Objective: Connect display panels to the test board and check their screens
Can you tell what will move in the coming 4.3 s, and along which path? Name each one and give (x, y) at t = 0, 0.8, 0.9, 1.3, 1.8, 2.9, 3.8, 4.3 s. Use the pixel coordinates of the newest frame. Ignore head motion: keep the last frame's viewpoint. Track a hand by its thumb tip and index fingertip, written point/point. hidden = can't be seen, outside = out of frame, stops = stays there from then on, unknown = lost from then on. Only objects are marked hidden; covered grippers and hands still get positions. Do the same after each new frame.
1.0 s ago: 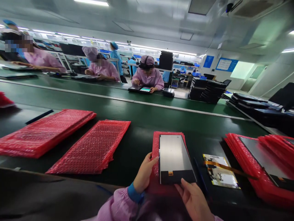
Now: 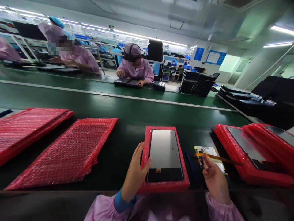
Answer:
orange flex cable: (217, 158) (179, 163) (172, 161) (173, 153) (170, 151) (168, 151) stops
left hand: (150, 157)/(145, 144) (165, 179)/(169, 177) (163, 176)/(170, 171) (162, 184)/(175, 161) (154, 185)/(162, 171) (154, 182)/(161, 176) stops
right hand: (208, 160)/(207, 157) (173, 180)/(168, 164) (175, 177)/(171, 168) (166, 182)/(168, 182) (163, 166)/(161, 167) (161, 168)/(159, 169) (162, 170)/(159, 171) (161, 169)/(160, 171)

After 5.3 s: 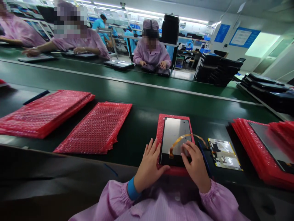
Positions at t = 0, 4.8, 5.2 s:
display panel: (177, 140) (183, 143) (187, 148)
left hand: (167, 166)/(163, 142) (158, 170)/(157, 169) (155, 167)/(151, 170)
right hand: (183, 153)/(181, 145) (214, 184)/(213, 161) (220, 190)/(219, 164)

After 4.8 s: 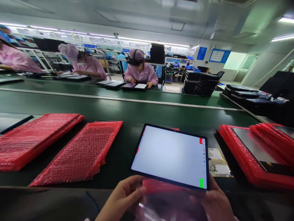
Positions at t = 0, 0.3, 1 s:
display panel: (171, 156) (174, 161) (175, 161)
left hand: (146, 189)/(147, 189) (143, 186)/(140, 191) (143, 188)/(141, 193)
right hand: (204, 197)/(202, 171) (210, 202)/(208, 174) (210, 201)/(206, 174)

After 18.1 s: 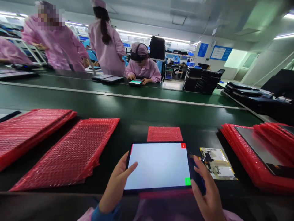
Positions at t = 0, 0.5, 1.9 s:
display panel: (158, 165) (159, 166) (180, 171)
right hand: (191, 182)/(192, 163) (195, 171)/(188, 164) (204, 183)/(201, 172)

